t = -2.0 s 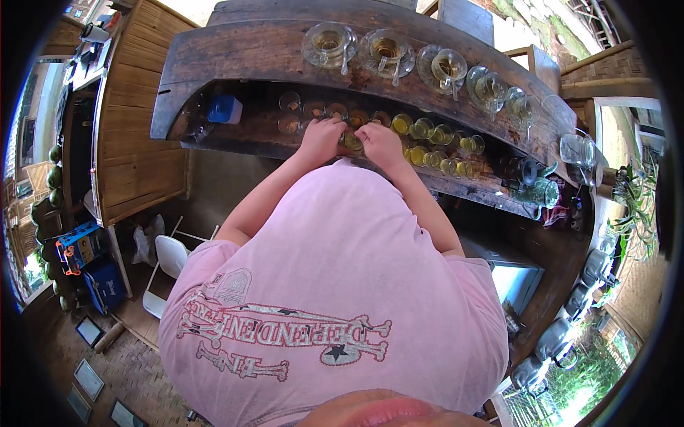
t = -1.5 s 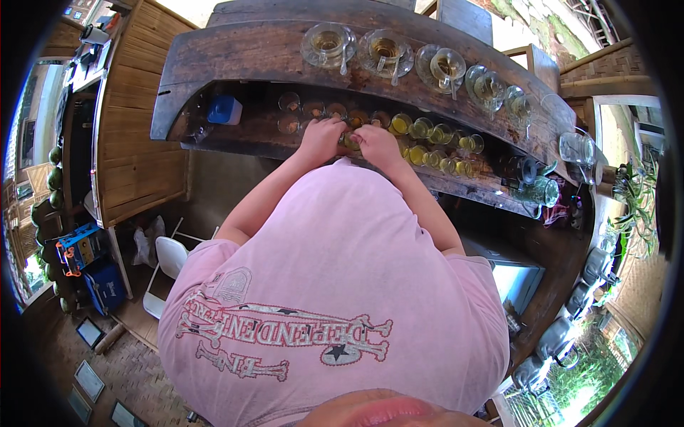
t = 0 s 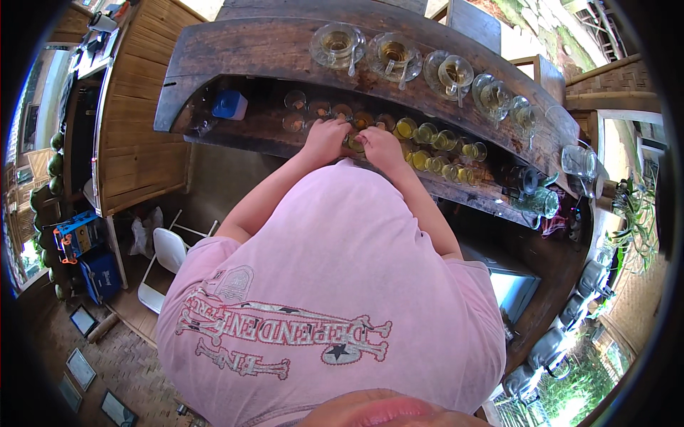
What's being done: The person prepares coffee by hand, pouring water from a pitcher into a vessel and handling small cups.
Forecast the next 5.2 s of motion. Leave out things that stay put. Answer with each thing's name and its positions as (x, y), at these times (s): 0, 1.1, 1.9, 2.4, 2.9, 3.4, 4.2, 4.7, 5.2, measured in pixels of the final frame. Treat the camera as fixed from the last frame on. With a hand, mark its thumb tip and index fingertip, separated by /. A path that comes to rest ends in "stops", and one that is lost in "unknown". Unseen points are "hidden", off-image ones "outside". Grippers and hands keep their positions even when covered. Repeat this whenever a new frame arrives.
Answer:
right hand: (361, 133)/(362, 134) (362, 131)/(363, 131) (362, 134)/(363, 134) (360, 134)/(360, 135) (362, 131)/(362, 132) (362, 133)/(363, 133) (358, 135)/(360, 135) (366, 129)/(367, 130) (350, 143)/(355, 144)

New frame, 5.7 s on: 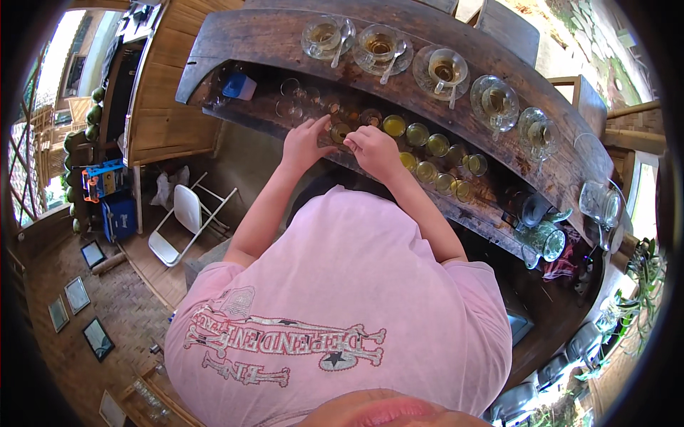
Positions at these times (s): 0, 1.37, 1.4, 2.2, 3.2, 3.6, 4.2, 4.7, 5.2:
green and white mottled teapot: (542, 239) (542, 239) (542, 239) (542, 239) (579, 296) (537, 252) (360, 181) (356, 172) (355, 171)
small metal spoon: (344, 136) (465, 216) (463, 213) (477, 190) stops
left hand: (332, 147)/(329, 118) (387, 204)/(400, 190) (390, 205)/(402, 191) (497, 236)/(503, 231) (568, 311)/(581, 308) (521, 283)/(535, 277) (338, 186)/(344, 158) (328, 174)/(338, 146) (325, 172)/(336, 144)
right hand: (346, 138)/(350, 138) (451, 219)/(455, 215) (450, 216)/(456, 211) (512, 246)/(518, 247) (556, 304)/(558, 294) (519, 271)/(519, 254) (384, 210)/(391, 228) (365, 199)/(376, 216) (357, 195)/(369, 212)

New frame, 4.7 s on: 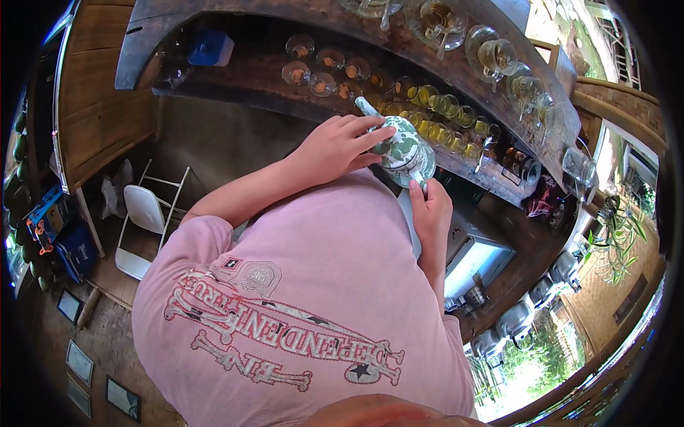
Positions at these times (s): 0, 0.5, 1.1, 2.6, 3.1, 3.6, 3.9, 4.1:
green and white mottled teapot: (403, 152) (399, 148) (401, 153) (483, 221) (530, 211) (531, 184) (536, 190) (534, 190)
left hand: (374, 156)/(393, 128) (366, 153)/(384, 122) (370, 155)/(388, 126) (468, 217)/(487, 203) (533, 216)/(546, 211) (534, 189)/(545, 183) (524, 197)/(535, 191) (491, 187)/(498, 182)
right hand: (412, 179)/(423, 193) (406, 176)/(418, 191) (409, 180)/(419, 194) (466, 227)/(465, 236) (510, 212)/(503, 212) (516, 186)/(510, 187) (515, 194)/(507, 194) (484, 193)/(486, 191)

